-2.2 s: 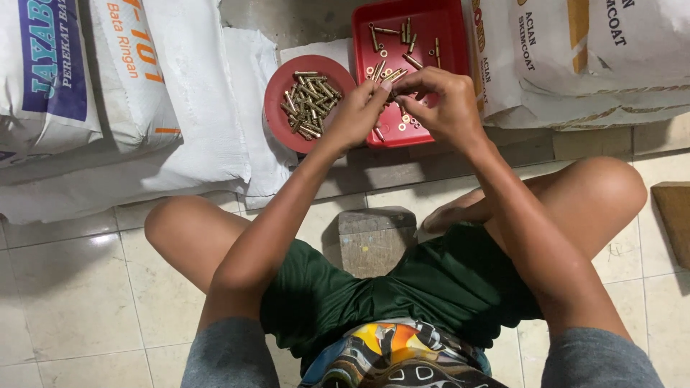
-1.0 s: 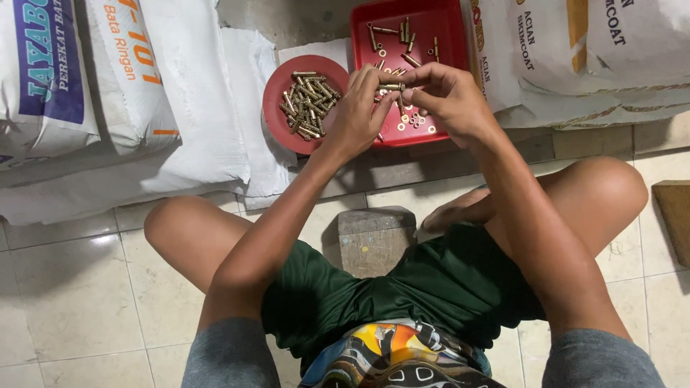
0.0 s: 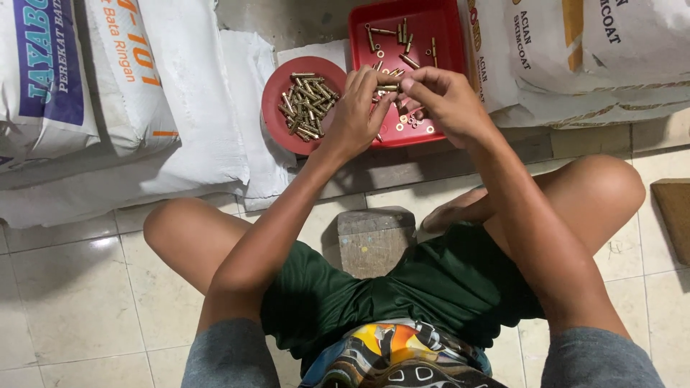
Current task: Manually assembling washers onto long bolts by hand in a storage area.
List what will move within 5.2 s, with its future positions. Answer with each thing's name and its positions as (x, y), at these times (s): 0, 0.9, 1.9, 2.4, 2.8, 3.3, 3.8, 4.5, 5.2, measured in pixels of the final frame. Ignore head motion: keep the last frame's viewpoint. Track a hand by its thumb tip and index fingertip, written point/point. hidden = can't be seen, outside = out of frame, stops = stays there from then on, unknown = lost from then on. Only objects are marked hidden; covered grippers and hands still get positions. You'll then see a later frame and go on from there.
left hand: (395, 95)/(396, 81) (396, 91)/(393, 84) (385, 88)/(390, 103) (383, 91)/(381, 102) (382, 92)/(381, 100) (386, 92)/(388, 103) (393, 92)/(391, 96) (391, 87)/(397, 94) (386, 88)/(389, 87)
right hand: (403, 85)/(398, 87) (402, 86)/(401, 80) (391, 98)/(391, 86) (394, 103)/(387, 87) (393, 103)/(389, 87) (390, 101)/(390, 90) (397, 91)/(397, 80) (399, 94)/(396, 81) (401, 89)/(399, 71)

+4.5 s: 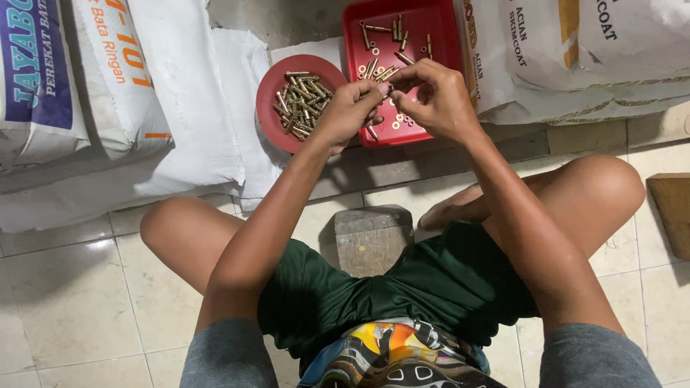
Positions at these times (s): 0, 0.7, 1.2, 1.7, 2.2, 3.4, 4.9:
brass-colored anchor bolt: hidden hidden hidden hidden hidden (380, 58) (381, 90)
left hand: (387, 86)/(393, 94) (382, 87)/(384, 86) (380, 95)/(383, 97) (313, 85)/(319, 74) (301, 136)/(303, 128) (387, 64)/(392, 60) (378, 84)/(393, 95)
right hand: (395, 93)/(391, 80) (397, 89)/(394, 71) (403, 83)/(405, 107) (389, 96)/(388, 89) (321, 131)/(326, 128) (403, 64)/(399, 57) (395, 91)/(386, 85)

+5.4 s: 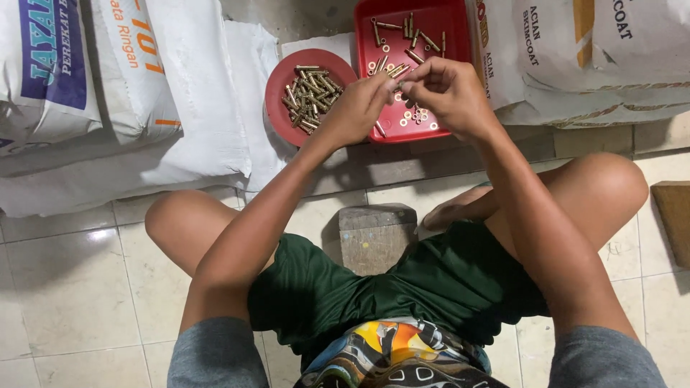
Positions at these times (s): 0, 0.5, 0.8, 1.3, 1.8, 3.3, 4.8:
left hand: (394, 84)/(391, 101) (393, 81)/(388, 102) (397, 81)/(398, 75) (403, 93)/(398, 79) (401, 92)/(398, 78) (404, 90)/(406, 75) (405, 85)/(403, 75)
right hand: (402, 88)/(403, 84) (400, 93)/(400, 80) (409, 71)/(407, 77) (405, 77)/(410, 96) (409, 80)/(410, 90) (410, 84)/(410, 87) (413, 68)/(411, 79)

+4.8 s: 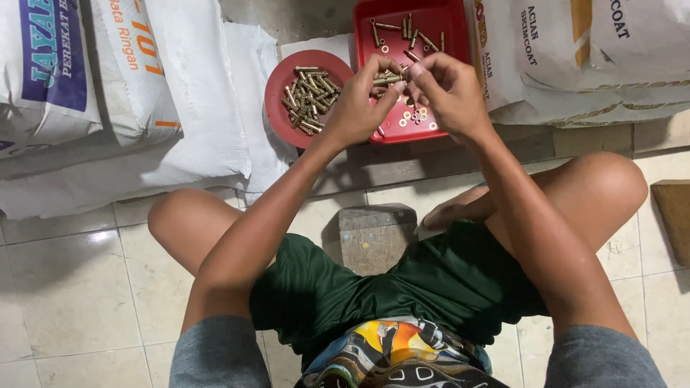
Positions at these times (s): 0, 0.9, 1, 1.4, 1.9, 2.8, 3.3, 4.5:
brass-colored anchor bolt: (388, 80) (378, 79) (375, 79) (381, 84) (383, 80) (406, 82) (426, 93) hidden
left hand: (403, 84)/(401, 75) (394, 77)/(390, 75) (391, 75)/(387, 74) (401, 78)/(401, 87) (401, 78)/(400, 77) (392, 81)/(399, 78) (363, 66)/(359, 41) (319, 102)/(311, 96)
right hand: (411, 68)/(409, 79) (403, 80)/(400, 76) (411, 71)/(408, 64) (400, 86)/(395, 72) (407, 79)/(408, 80) (422, 74)/(419, 89) (445, 56)/(443, 51) (334, 111)/(335, 106)

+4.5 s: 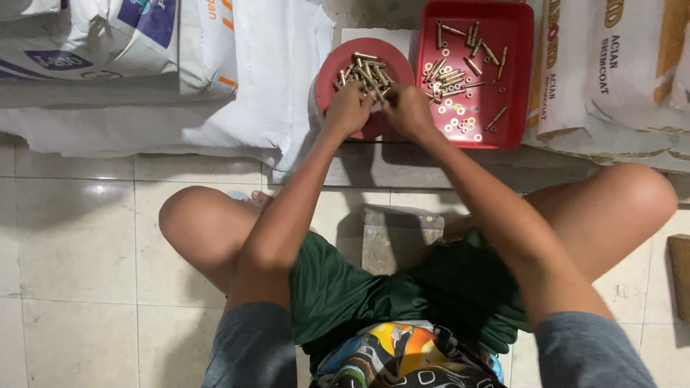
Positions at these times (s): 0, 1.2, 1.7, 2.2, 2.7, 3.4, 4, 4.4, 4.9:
brass-colored anchor bolt: (377, 99) (468, 84) (466, 86) (464, 84) (462, 89) (462, 81) stops
left hand: (373, 92)/(364, 85) (467, 87)/(449, 101) (474, 82)/(459, 100) (473, 93)/(471, 85) (466, 85)/(461, 101) (470, 91)/(469, 82) (469, 89)/(468, 81) (465, 89)/(466, 79) (469, 91)/(474, 78)
right hand: (383, 104)/(384, 99) (483, 74)/(488, 94) (478, 91)/(482, 83) (477, 83)/(475, 92) (475, 92)/(472, 81) (477, 83)/(477, 89) (474, 90)/(478, 83) (478, 84)/(476, 82) (478, 90)/(483, 86)

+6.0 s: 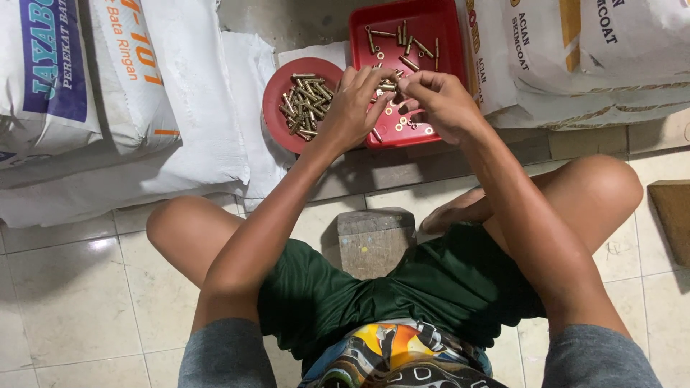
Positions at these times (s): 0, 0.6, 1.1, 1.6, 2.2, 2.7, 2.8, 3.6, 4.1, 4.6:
brass-colored anchor bolt: (387, 87) (389, 86) (387, 85) (386, 84) (374, 85) (380, 87) (377, 86) (397, 87) (408, 86) hidden
left hand: (394, 95)/(393, 77) (393, 94)/(393, 77) (394, 92)/(392, 77) (395, 90)/(395, 80) (389, 83)/(387, 84) (396, 82)/(399, 91) (392, 82)/(396, 83) (385, 87)/(395, 82) (390, 93)/(397, 79) (311, 97)/(319, 87)
right hand: (399, 84)/(402, 91) (400, 94)/(401, 84) (399, 92)/(403, 82) (400, 87)/(402, 84) (414, 68)/(413, 54) (399, 90)/(398, 77) (404, 85)/(399, 75) (399, 94)/(398, 87) (426, 75)/(420, 99) (362, 109)/(363, 109)

